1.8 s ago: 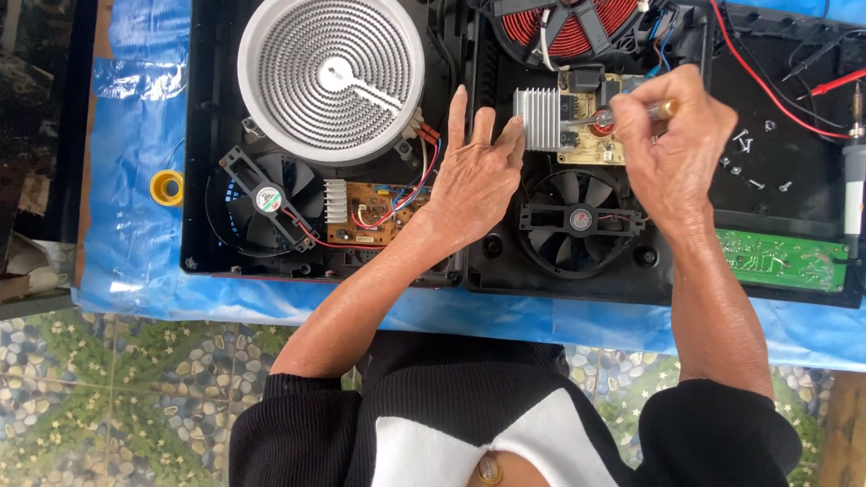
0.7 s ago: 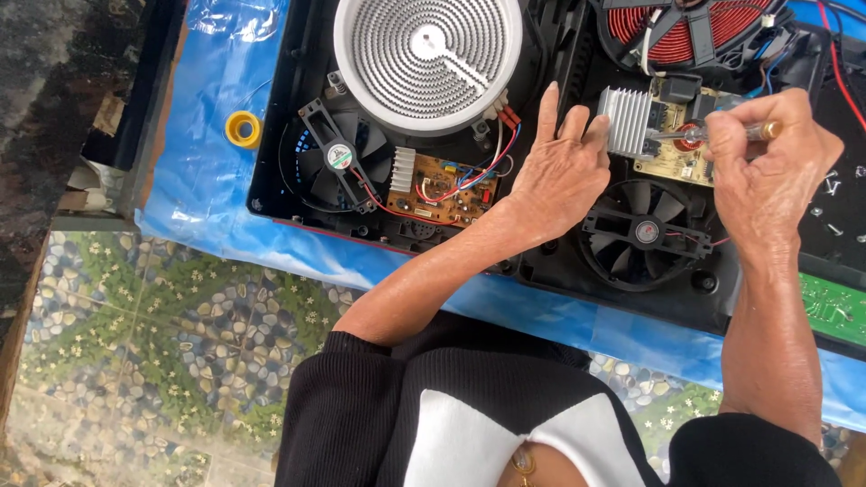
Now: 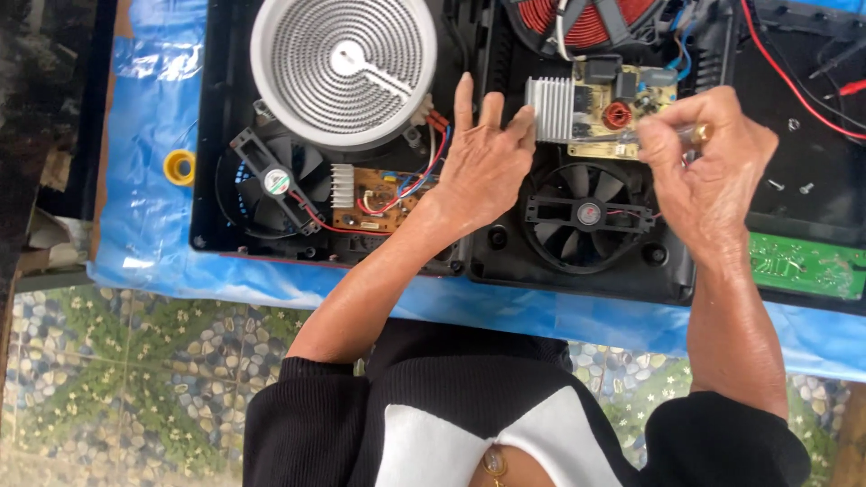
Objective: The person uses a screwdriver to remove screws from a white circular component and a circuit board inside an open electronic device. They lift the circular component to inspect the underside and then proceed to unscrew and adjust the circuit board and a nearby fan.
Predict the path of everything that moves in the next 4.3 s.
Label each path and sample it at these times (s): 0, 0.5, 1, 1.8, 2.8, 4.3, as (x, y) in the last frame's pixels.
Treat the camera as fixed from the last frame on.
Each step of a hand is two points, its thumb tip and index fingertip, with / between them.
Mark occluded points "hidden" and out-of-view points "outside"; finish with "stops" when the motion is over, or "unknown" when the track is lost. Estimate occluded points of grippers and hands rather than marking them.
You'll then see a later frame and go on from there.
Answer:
clear-handled screwdriver with brass cap: (641, 137) (629, 161) (711, 195) (600, 168) (552, 110) (706, 176)
left hand: (501, 157)/(517, 132) (502, 152)/(521, 124) (507, 190)/(521, 155) (495, 290)/(502, 246) (531, 148)/(535, 112) (536, 164)/(520, 126)
right hand: (648, 115)/(661, 125) (633, 139)/(646, 147) (745, 174)/(743, 190) (592, 173)/(610, 162) (526, 115)/(556, 104) (708, 164)/(723, 174)

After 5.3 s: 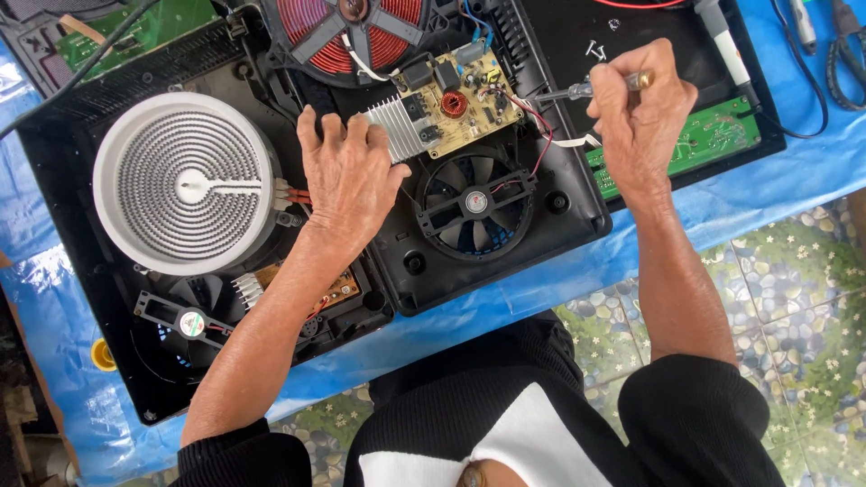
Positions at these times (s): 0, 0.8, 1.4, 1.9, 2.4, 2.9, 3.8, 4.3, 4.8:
clear-handled screwdriver with brass cap: (586, 89) (571, 82) (565, 77) (554, 103) (555, 98) (550, 102) (538, 39) (527, 40) (521, 37)
left hand: (409, 174)/(367, 136) (409, 179)/(365, 131) (410, 250)/(383, 202) (426, 266)/(398, 233) (402, 270)/(413, 250) (409, 271)/(427, 250) (429, 267)/(433, 239) (428, 265)/(430, 249) (427, 266)/(429, 251)
right hand: (603, 60)/(609, 83) (585, 57)/(596, 70) (581, 52)/(591, 64) (548, 91)/(563, 95) (555, 86)/(569, 94) (550, 92)/(566, 98) (542, 23)/(552, 31) (530, 24)/(542, 29) (525, 23)/(534, 28)

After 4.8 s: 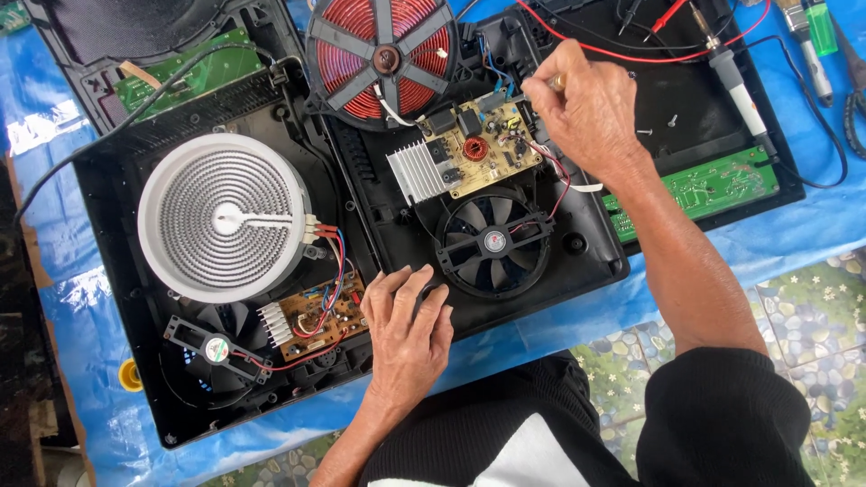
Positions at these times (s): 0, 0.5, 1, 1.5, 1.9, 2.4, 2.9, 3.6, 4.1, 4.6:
clear-handled screwdriver with brass cap: (539, 89) (538, 79) (539, 74) stops
right hand: (542, 77)/(551, 82) (534, 65)/(546, 72) (538, 57)/(554, 61) (537, 53)/(550, 62) (536, 55)/(547, 59) (535, 52)/(546, 60) (527, 55)/(543, 62) (527, 56)/(540, 62) (534, 46)/(546, 59) (534, 49)/(548, 57)

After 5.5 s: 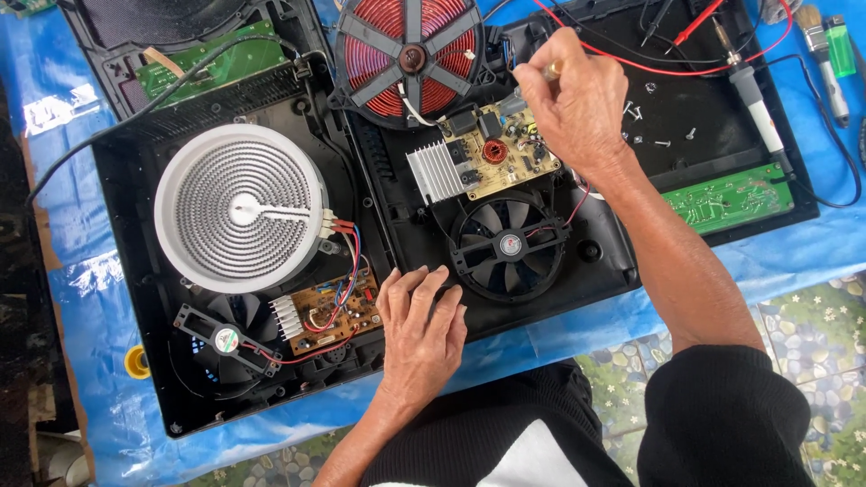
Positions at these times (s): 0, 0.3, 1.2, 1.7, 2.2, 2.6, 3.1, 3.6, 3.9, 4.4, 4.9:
clear-handled screwdriver with brass cap: (534, 81) (530, 84) (525, 84) (515, 81) (599, 130) (681, 209) (803, 172) (721, 124) (689, 133) (685, 132) (572, 167)
right hand: (532, 66)/(544, 72) (523, 70)/(538, 77) (522, 72)/(533, 81) (512, 73)/(523, 80) (616, 113)/(611, 109) (773, 225)/(706, 210) (820, 151)/(812, 164) (725, 135)/(722, 124) (689, 142)/(685, 133) (661, 129)/(657, 123) (574, 181)/(589, 182)

